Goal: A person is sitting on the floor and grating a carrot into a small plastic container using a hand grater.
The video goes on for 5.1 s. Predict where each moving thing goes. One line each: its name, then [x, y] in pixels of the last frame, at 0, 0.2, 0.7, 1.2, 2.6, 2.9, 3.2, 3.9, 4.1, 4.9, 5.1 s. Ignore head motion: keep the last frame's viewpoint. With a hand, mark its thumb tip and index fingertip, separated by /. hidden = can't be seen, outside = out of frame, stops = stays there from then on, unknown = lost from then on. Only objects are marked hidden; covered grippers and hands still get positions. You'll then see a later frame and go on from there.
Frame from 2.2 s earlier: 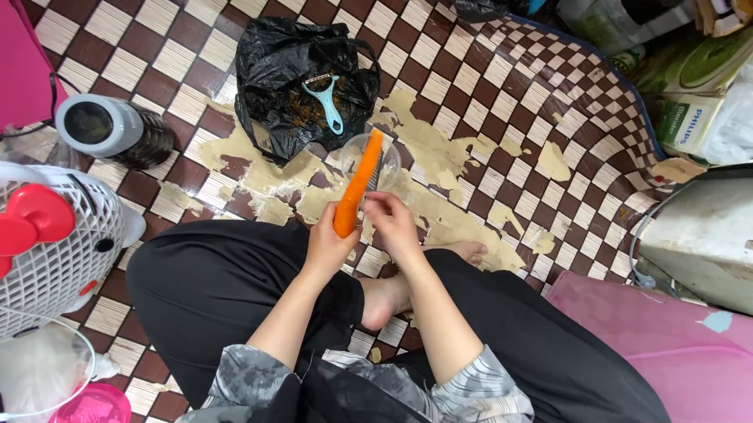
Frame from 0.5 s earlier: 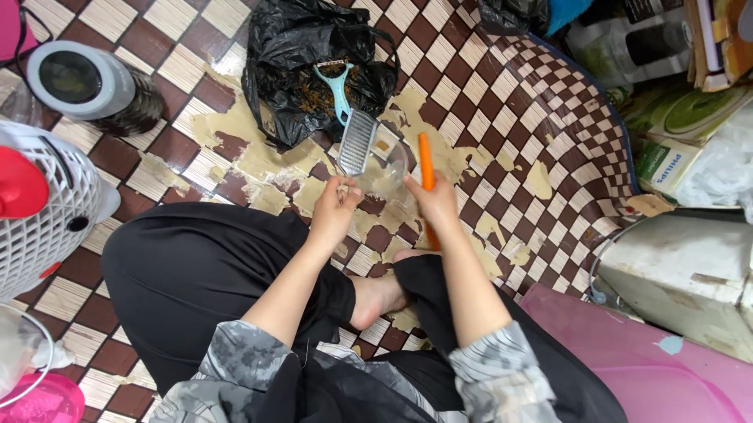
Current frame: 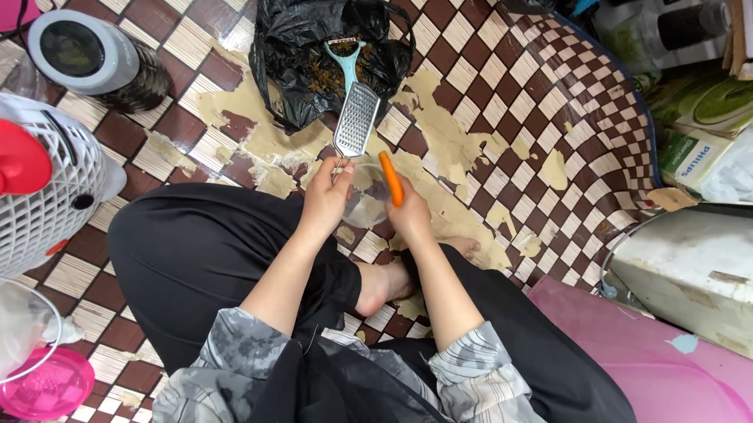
peeled orange carrot: [395, 190] [422, 187] [419, 241] [414, 239] [418, 233] [419, 230] [417, 237] [414, 229] [420, 227] stops
metal hand grater: [356, 120] [367, 146] [370, 203] [371, 204] [373, 208] [373, 211] [375, 210] [370, 187] [374, 190] stops
left hand: [348, 171]/[353, 171] [346, 189]/[356, 199] [350, 240]/[356, 239] [348, 243]/[352, 240] [354, 245]/[359, 245] [355, 246]/[361, 247] [356, 247]/[362, 248] [355, 223]/[362, 223] [357, 225]/[362, 225] stops
right hand: [389, 205]/[396, 176] [404, 187]/[421, 169] [392, 238]/[393, 226] [386, 233]/[389, 218] [392, 224]/[396, 215] [395, 221]/[398, 208] [391, 227]/[394, 215] [386, 222]/[392, 211] [392, 219]/[396, 205] stops

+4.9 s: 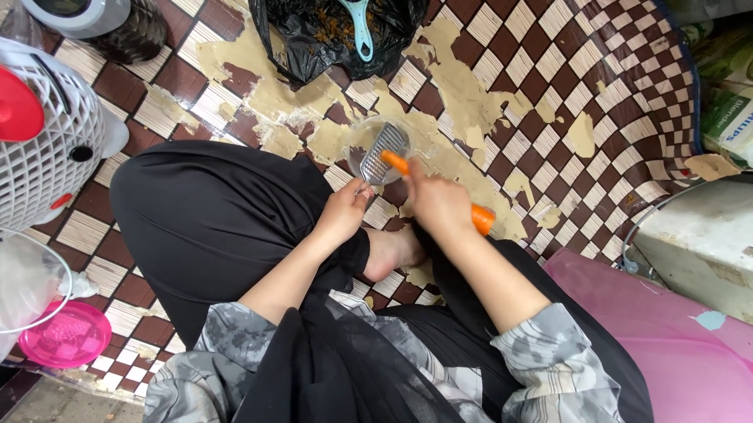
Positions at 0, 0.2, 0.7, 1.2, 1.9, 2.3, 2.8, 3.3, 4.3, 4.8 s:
right hand: [407, 180]/[412, 167] [404, 184]/[409, 170] [409, 185]/[406, 167] [395, 183]/[414, 188] [397, 192]/[415, 190] [403, 177]/[423, 178] [404, 189]/[416, 174] [413, 183]/[418, 169] [411, 182]/[419, 174] [400, 192]/[406, 186]

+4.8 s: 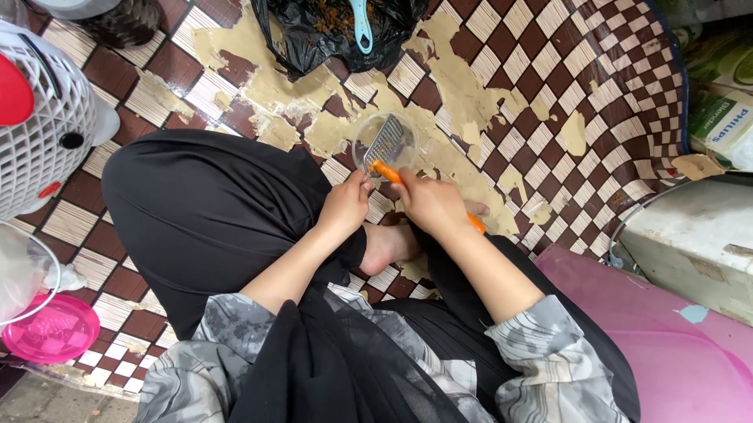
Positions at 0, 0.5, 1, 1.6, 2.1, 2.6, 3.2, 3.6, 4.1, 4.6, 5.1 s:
peeled orange carrot: [428, 196] [434, 177] [406, 125] [409, 134] [408, 117] [407, 118] [395, 127] [389, 142] [404, 146] [407, 141] [403, 129]
metal hand grater: [384, 143] [379, 137] [350, 91] [358, 83] [355, 74] stops
small clear plastic container: [385, 145] [388, 137] [360, 86] [348, 75] stops
left hand: [367, 186]/[369, 187] [363, 176]/[365, 178] [342, 135]/[345, 138] [342, 128]/[350, 134] [343, 122]/[352, 130] [345, 122]/[353, 129] [347, 126]/[354, 130] [345, 128]/[348, 128] [345, 130]/[343, 124] [343, 124]/[340, 122] [347, 128]/[345, 131]
right hand: [398, 186]/[404, 181] [403, 164]/[412, 160] [378, 110]/[386, 106] [376, 121]/[389, 117] [373, 100]/[387, 91] [386, 110]/[389, 83] [378, 126]/[378, 89] [373, 133]/[369, 102] [383, 141]/[375, 108] [387, 138]/[373, 105] [384, 120]/[379, 83]

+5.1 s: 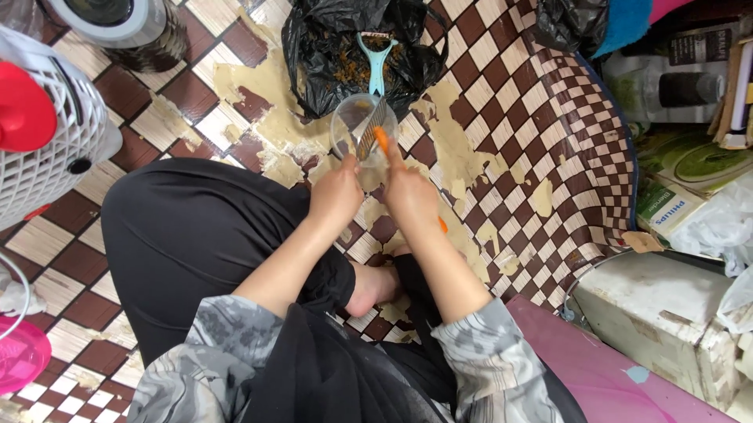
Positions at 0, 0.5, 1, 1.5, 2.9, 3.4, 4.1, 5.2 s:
peeled orange carrot: [408, 181] [403, 188] [397, 185] [396, 179] [397, 182] [390, 190] [395, 188] [393, 183]
left hand: [356, 172]/[352, 174] [355, 177]/[356, 176] [356, 181]/[358, 176] [359, 186]/[359, 178] [361, 184]/[360, 181] [360, 189]/[356, 176] [361, 191]/[356, 176] [358, 183]/[356, 176]
right hand: [392, 170]/[392, 137] [384, 176]/[385, 147] [387, 174]/[385, 142] [384, 164]/[388, 139] [388, 173]/[390, 143] [378, 179]/[380, 151] stops

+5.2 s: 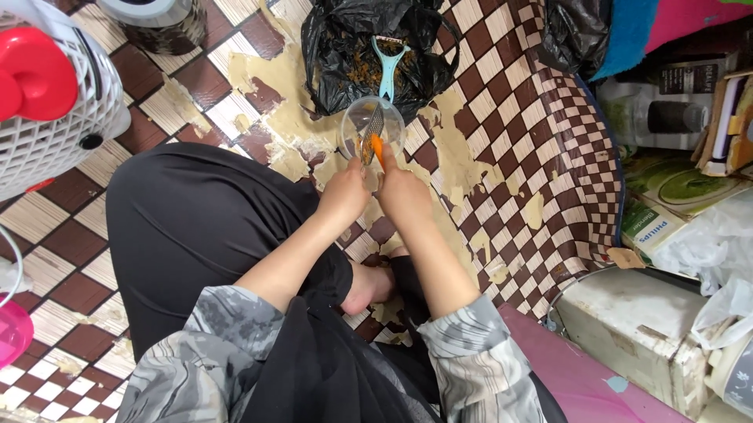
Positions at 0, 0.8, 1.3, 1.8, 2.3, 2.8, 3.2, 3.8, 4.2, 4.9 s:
peeled orange carrot: [397, 184] [399, 184] [397, 191] [383, 207] [399, 194] [413, 201] [409, 199] [388, 198] [392, 193] [389, 190]
right hand: [381, 176]/[388, 147] [394, 203]/[401, 162] [388, 201]/[401, 167] [377, 222]/[385, 185] [397, 211]/[402, 173] [413, 215]/[404, 177] [410, 214]/[398, 177] [382, 212]/[390, 176] [387, 200]/[391, 168] [386, 199]/[392, 167]

